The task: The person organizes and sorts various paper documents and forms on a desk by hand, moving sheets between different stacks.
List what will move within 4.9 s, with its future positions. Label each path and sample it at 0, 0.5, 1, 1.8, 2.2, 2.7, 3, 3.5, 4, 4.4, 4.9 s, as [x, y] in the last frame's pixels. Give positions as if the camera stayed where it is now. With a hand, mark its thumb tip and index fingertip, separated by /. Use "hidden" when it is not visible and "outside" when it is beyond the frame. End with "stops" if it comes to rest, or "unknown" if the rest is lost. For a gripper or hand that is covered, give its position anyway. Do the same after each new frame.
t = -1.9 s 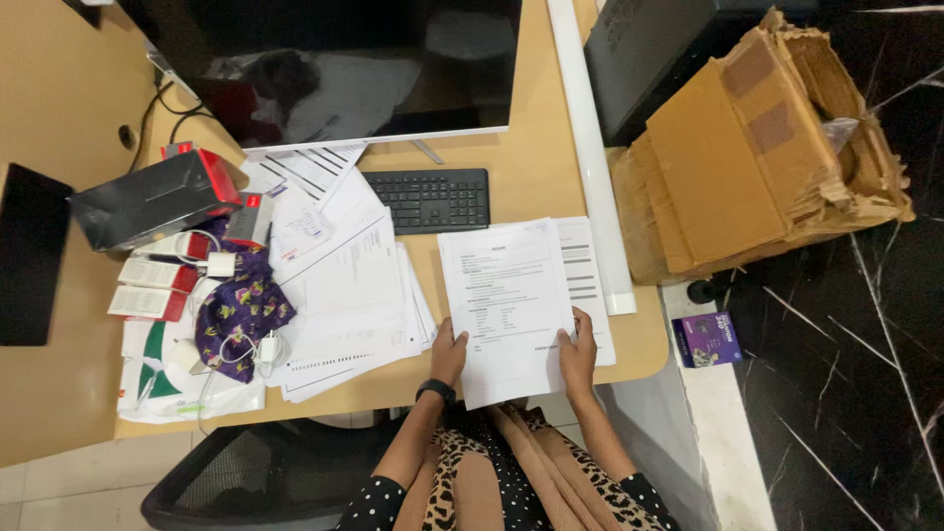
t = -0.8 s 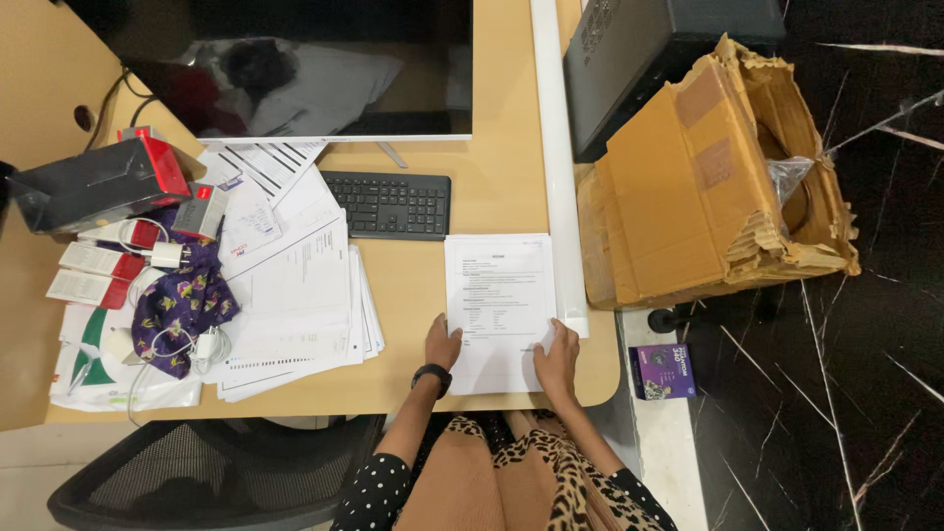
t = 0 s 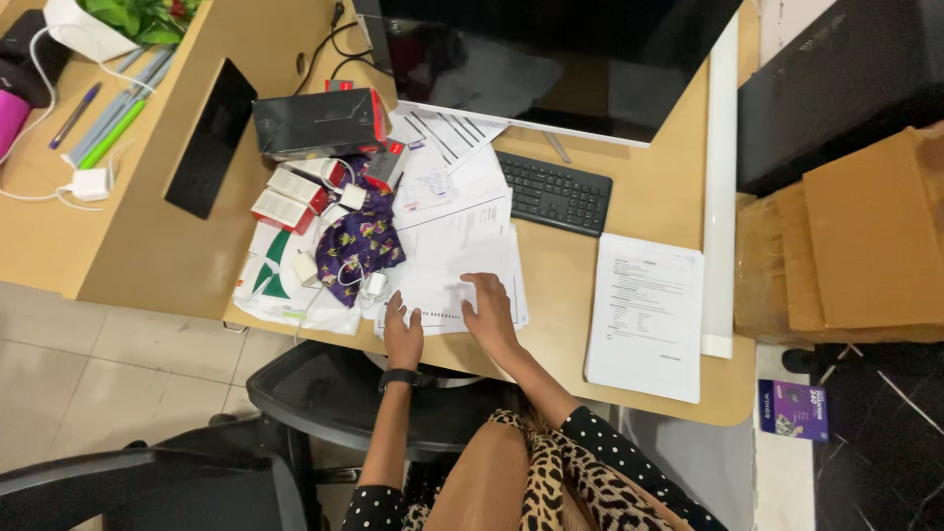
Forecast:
single resume sheet: [457, 254] [457, 254] [457, 254] [471, 240] [470, 239] [474, 271] [470, 281] [464, 302] [465, 305] [472, 310] [454, 304]
left hand: [417, 312]/[397, 292] [381, 312]/[372, 292] [397, 292]/[392, 275] [416, 301]/[414, 278] [418, 301]/[411, 279] [416, 286]/[403, 273] [419, 294]/[412, 281] [420, 294]/[418, 286] [423, 303]/[419, 290] [432, 304]/[429, 290] [436, 307]/[437, 298]
right hand: [465, 303]/[464, 278] [438, 307]/[458, 268] [450, 289]/[468, 257] [460, 278]/[457, 250] [461, 283]/[461, 257] [477, 330]/[473, 315] [490, 331]/[481, 325] [526, 322]/[515, 317] [520, 319]/[531, 302] [520, 329]/[526, 321] [488, 319]/[497, 307]

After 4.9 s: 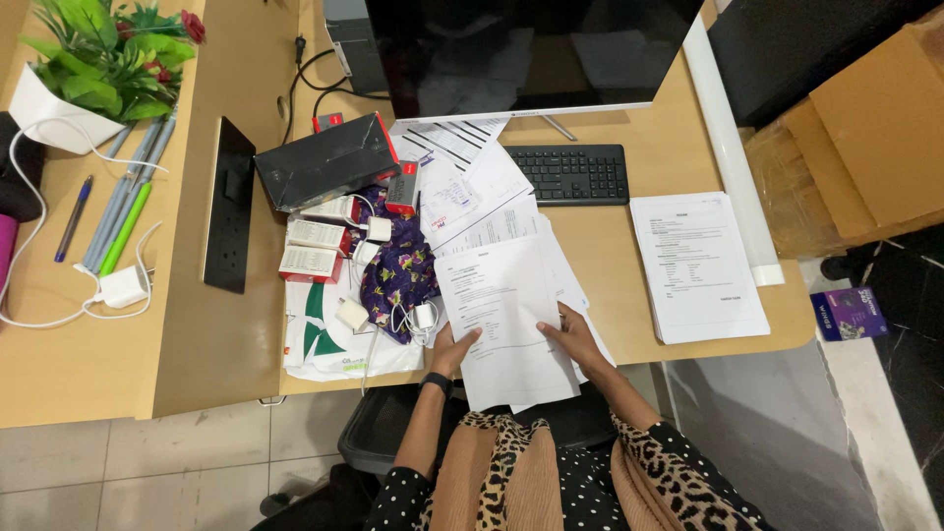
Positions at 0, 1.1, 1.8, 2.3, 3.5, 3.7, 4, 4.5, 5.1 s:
single resume sheet: [506, 322] [421, 298] [426, 298] [445, 300] [437, 300] [436, 300] [438, 298] [455, 306] [471, 350]
stapled application form packet with receipt: hidden [540, 320] [540, 319] [618, 246] [636, 167] [657, 175] [628, 197] [530, 205] [496, 233]
left hand: [478, 330]/[472, 320] [396, 322]/[392, 308] [398, 321]/[396, 308] [404, 318]/[397, 308] [398, 322]/[385, 313] [396, 322]/[381, 315] [401, 321]/[386, 314] [425, 317]/[420, 305] [433, 311]/[438, 303]
right hand: [540, 326]/[542, 311] [538, 344]/[582, 296] [569, 310]/[579, 302] [618, 288]/[614, 280] [631, 223]/[624, 213] [642, 229]/[632, 223] [626, 247]/[620, 238] [549, 242]/[541, 243] [528, 262]/[522, 259]

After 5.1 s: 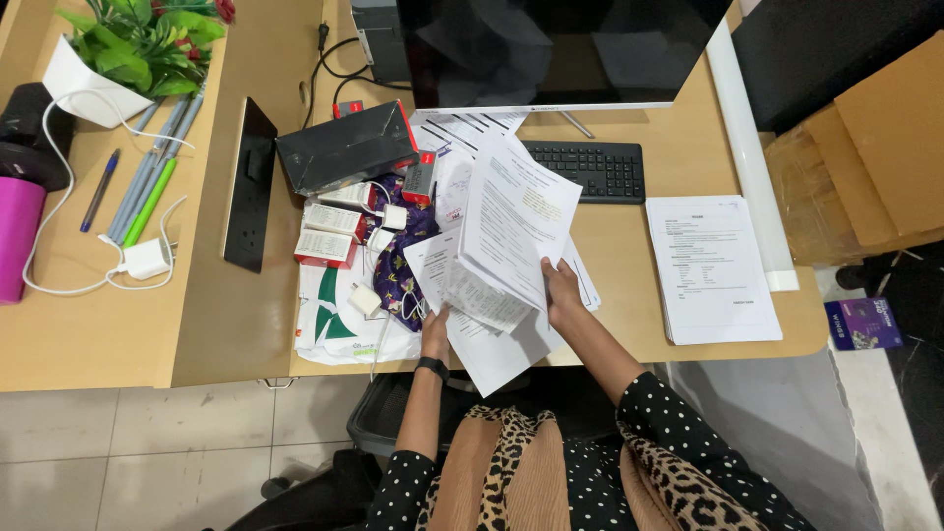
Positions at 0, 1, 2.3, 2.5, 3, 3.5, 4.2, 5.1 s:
single resume sheet: [487, 342] [436, 291] [502, 321] [493, 291] [493, 291] [493, 291] hidden hidden
stapled application form packet with receipt: [513, 229] [513, 301] [552, 268] [593, 252] [584, 254] [559, 266] [519, 295] [514, 300]
left hand: [446, 303]/[451, 296] [439, 301]/[449, 298] [456, 301]/[448, 293] [462, 301]/[438, 282] [529, 332]/[490, 289] [495, 319]/[495, 297] [457, 305]/[459, 294] [457, 299]/[463, 284]
right hand: [544, 258]/[538, 255] [557, 305]/[552, 299] [571, 272]/[554, 280] [571, 271]/[553, 276] [558, 282]/[539, 281] [550, 299]/[534, 293] [555, 307]/[546, 296] [560, 308]/[555, 300]

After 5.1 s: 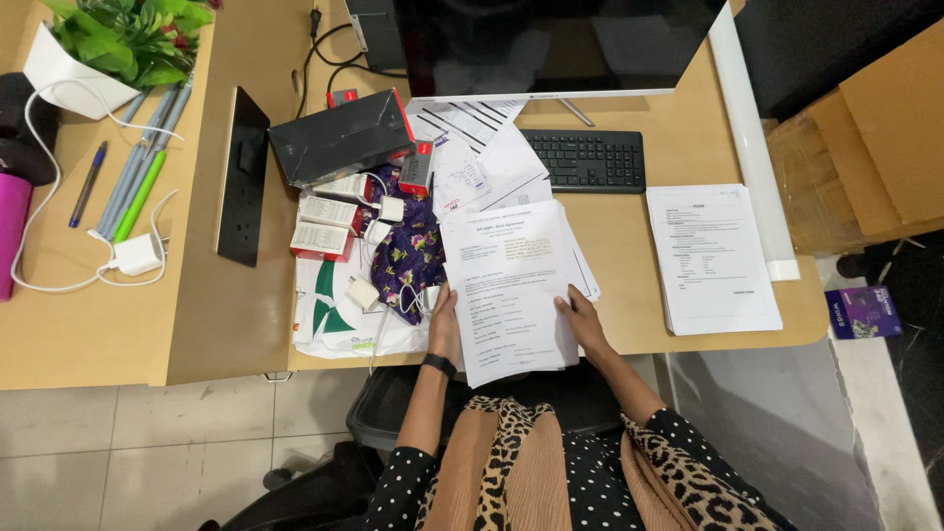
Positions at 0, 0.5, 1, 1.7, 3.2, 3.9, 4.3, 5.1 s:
stapled application form packet with receipt: [510, 294] [512, 296] [511, 296] [525, 288] [685, 273] [708, 251] stops
left hand: [454, 292]/[460, 276] [466, 287]/[458, 265] [473, 306]/[456, 285] [474, 307]/[460, 291] [646, 288]/[620, 275] [538, 293]/[517, 281] [464, 304]/[442, 294] [497, 226]/[487, 202]
right hand: [558, 300]/[553, 292] [552, 309]/[554, 296] [560, 315]/[576, 297] [563, 304]/[571, 283] [754, 294]/[789, 277] [579, 244]/[594, 216] [454, 239]/[469, 214] [527, 286]/[516, 223]

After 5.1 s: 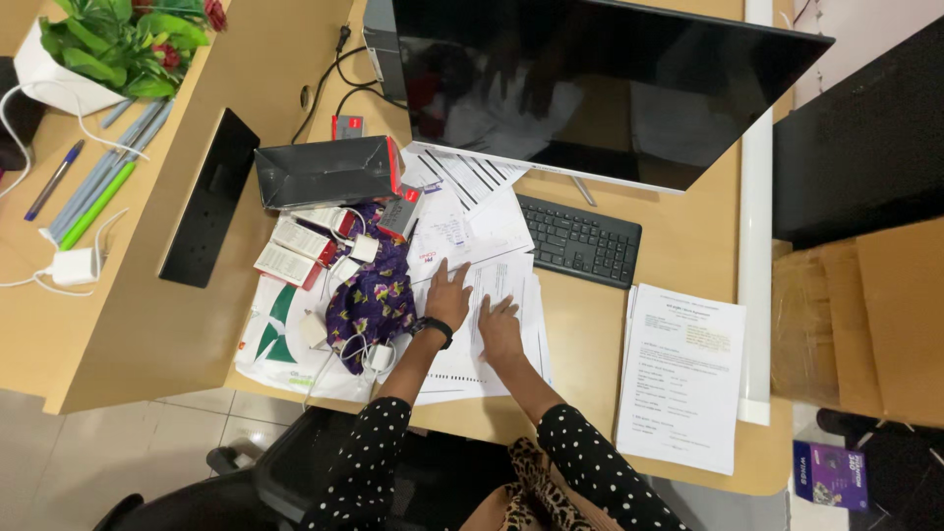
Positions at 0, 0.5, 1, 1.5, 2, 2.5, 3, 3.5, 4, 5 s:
sheet with black bars and photo: [462, 174] [462, 174] [460, 170] [455, 169] [454, 173] [472, 186] [469, 183] [451, 181] [478, 218] [543, 305]
small slip with purple header: [441, 232] [441, 232] [441, 232] [441, 232] [441, 232] [429, 227] [429, 231] [423, 231] [426, 264] [471, 351]
sheet with bordered dense text: hidden hidden hidden hidden hidden hidden hidden hidden [445, 166] [522, 231]
left hand: [470, 290]/[467, 263] [479, 244]/[474, 212] [468, 223]/[470, 201] [466, 211]/[470, 180] [458, 208]/[458, 205] [460, 235]/[458, 228] [466, 254]/[461, 213] [459, 234]/[454, 207] [456, 279]/[458, 253] [487, 315]/[484, 297]
right hand: [484, 359]/[490, 292] [497, 317]/[492, 284] [492, 327]/[492, 284] [503, 318]/[492, 280] [505, 320]/[494, 279] [497, 316]/[491, 277] [498, 322]/[490, 281] [496, 319]/[491, 277] [487, 349]/[494, 292] [534, 349]/[533, 330]

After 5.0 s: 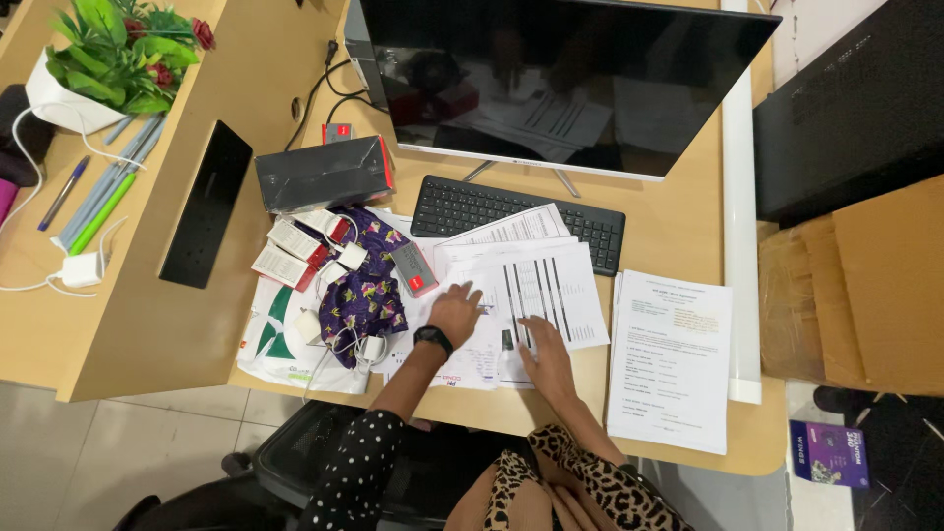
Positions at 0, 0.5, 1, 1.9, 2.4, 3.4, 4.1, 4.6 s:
sheet with black bars and photo: [538, 298] [535, 315] [535, 315] [535, 315] [528, 320] [509, 318] [433, 330] [428, 347]
small slip with purple header: [469, 347] [469, 349] [465, 358] [472, 383] [522, 357] [548, 368] [513, 410] [530, 399]
small gray and red box: [413, 268] [384, 270] [382, 279] stops
left hand: [483, 310]/[479, 293] [413, 306]/[409, 291] [452, 374]/[428, 348] [438, 385]/[425, 368] [461, 387]/[451, 374] [445, 358]/[441, 345] [351, 366]/[348, 347] [348, 374]/[344, 355]
right hand: [527, 341]/[526, 322] [516, 377]/[517, 331] [520, 375]/[516, 338] [500, 389]/[496, 359] [540, 384]/[558, 352] [544, 393]/[546, 359] [507, 386]/[542, 335] [551, 380]/[568, 339]

